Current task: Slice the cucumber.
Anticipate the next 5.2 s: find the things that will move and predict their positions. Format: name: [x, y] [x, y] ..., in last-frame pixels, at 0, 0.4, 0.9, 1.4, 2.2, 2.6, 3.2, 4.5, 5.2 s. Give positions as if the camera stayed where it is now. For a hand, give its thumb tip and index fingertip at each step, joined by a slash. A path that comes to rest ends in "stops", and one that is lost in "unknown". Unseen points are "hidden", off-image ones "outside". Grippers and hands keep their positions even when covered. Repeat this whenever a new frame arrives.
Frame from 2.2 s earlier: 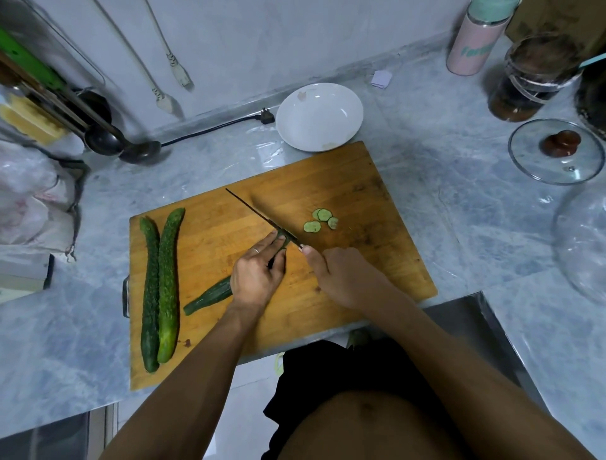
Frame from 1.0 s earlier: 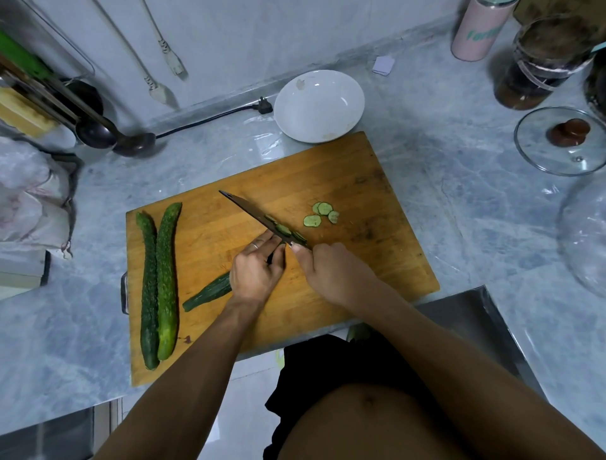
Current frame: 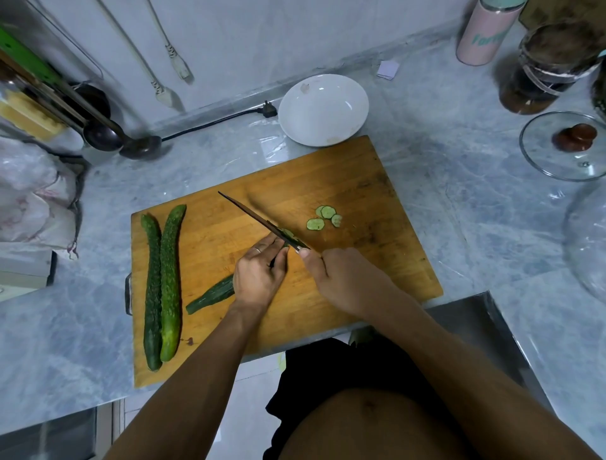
kitchen knife with dark patterned blade: [271, 227] [271, 226] [273, 223] [302, 209] [324, 242] [324, 240] [331, 239] [270, 243] [268, 230]
partly sliced cucumber: [233, 282] [234, 283] [233, 284] [230, 286] [254, 274] [265, 268] hidden [235, 286] [234, 285]
left hand: [281, 249]/[282, 246] [281, 250]/[281, 248] [282, 252]/[280, 241] [270, 231]/[271, 217] [307, 211]/[324, 200] [303, 219]/[322, 216] [294, 227]/[319, 224] [279, 262]/[283, 250] [279, 258]/[285, 241]
right hand: [299, 246]/[326, 281] [295, 246]/[318, 281] [298, 241]/[315, 275] [331, 227]/[356, 260] [334, 264]/[361, 262] [333, 262]/[359, 260] [342, 260]/[368, 262] [294, 267]/[320, 301] [298, 250]/[317, 289]

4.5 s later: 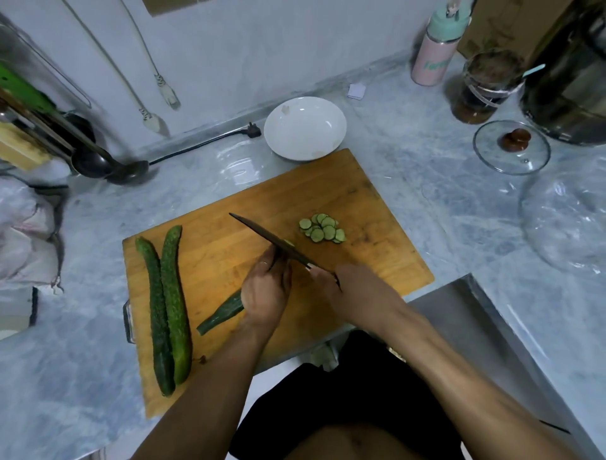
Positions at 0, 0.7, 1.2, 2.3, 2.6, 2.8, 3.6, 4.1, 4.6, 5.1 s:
kitchen knife with dark patterned blade: [284, 247] [278, 237] [291, 227] [276, 236] [277, 236] [279, 238] [282, 237] [282, 233] [288, 235] [283, 234]
right hand: [310, 266]/[336, 295] [308, 252]/[330, 285] [322, 242]/[344, 276] [304, 251]/[320, 279] [307, 251]/[324, 280] [308, 255]/[328, 284] [307, 250]/[323, 286] [304, 246]/[325, 286] [315, 247]/[334, 287] [310, 246]/[332, 286]

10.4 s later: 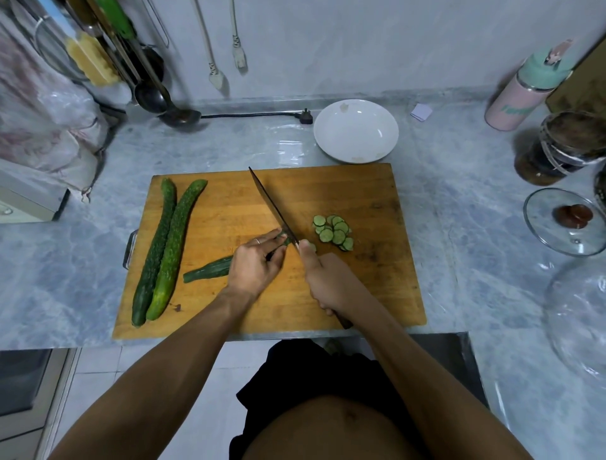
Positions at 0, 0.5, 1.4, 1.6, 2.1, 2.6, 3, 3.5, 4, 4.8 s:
right hand: [300, 238]/[311, 285] [303, 236]/[308, 282] [298, 240]/[308, 288] [297, 240]/[308, 288] [299, 238]/[303, 284] [305, 246]/[311, 291] [304, 250]/[317, 298] [301, 241]/[310, 290] [311, 244]/[314, 289] [299, 241]/[310, 286]

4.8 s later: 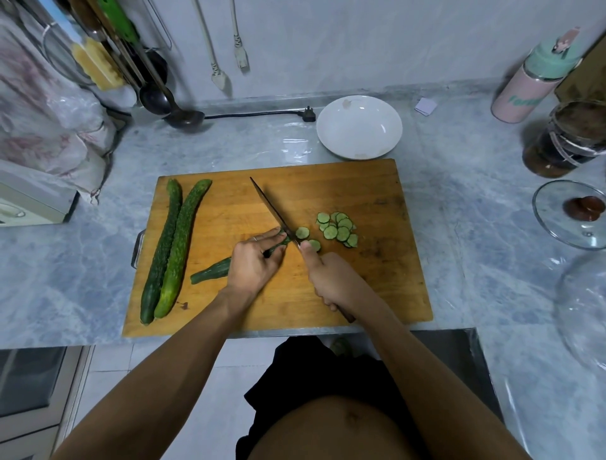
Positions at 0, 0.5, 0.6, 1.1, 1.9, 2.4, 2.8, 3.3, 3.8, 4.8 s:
right hand: [302, 238]/[314, 282] [305, 241]/[311, 282] [309, 244]/[315, 285] [309, 250]/[321, 295] [295, 240]/[308, 285] [310, 241]/[316, 286] [306, 247]/[316, 293] [308, 248]/[325, 295] [307, 247]/[328, 292] [306, 245]/[322, 289]

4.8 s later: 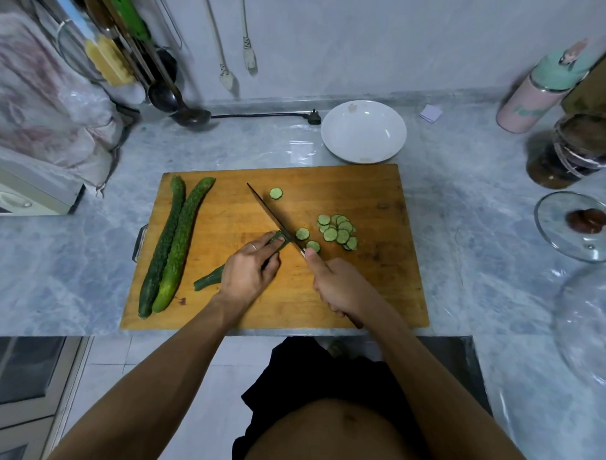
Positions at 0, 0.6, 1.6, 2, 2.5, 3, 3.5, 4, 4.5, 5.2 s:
kitchen knife with dark patterned blade: [283, 229] [276, 233] [279, 230] [274, 225] [284, 227] [279, 233] [274, 228] [281, 222] [299, 215] [340, 228]
partly sliced cucumber: [227, 271] [227, 272] [226, 271] [226, 271] [227, 270] [227, 272] [228, 272] [228, 272] [229, 271] [245, 265]
round cucumber slice: hidden hidden hidden hidden hidden hidden hidden [311, 297] [311, 297] [321, 244]
left hand: [276, 257]/[280, 241] [275, 256]/[280, 245] [276, 256]/[280, 244] [275, 258]/[280, 246] [277, 256]/[280, 244] [278, 255]/[280, 246] [277, 256]/[280, 247] [277, 255]/[279, 244] [276, 251]/[276, 238] [312, 257]/[327, 248]
right hand: [305, 245]/[319, 289] [300, 253]/[322, 298] [303, 252]/[322, 296] [292, 243]/[306, 286] [305, 241]/[313, 285] [305, 251]/[322, 296] [296, 249]/[317, 289] [304, 239]/[315, 279] [326, 235]/[333, 276] [369, 260]/[385, 298]

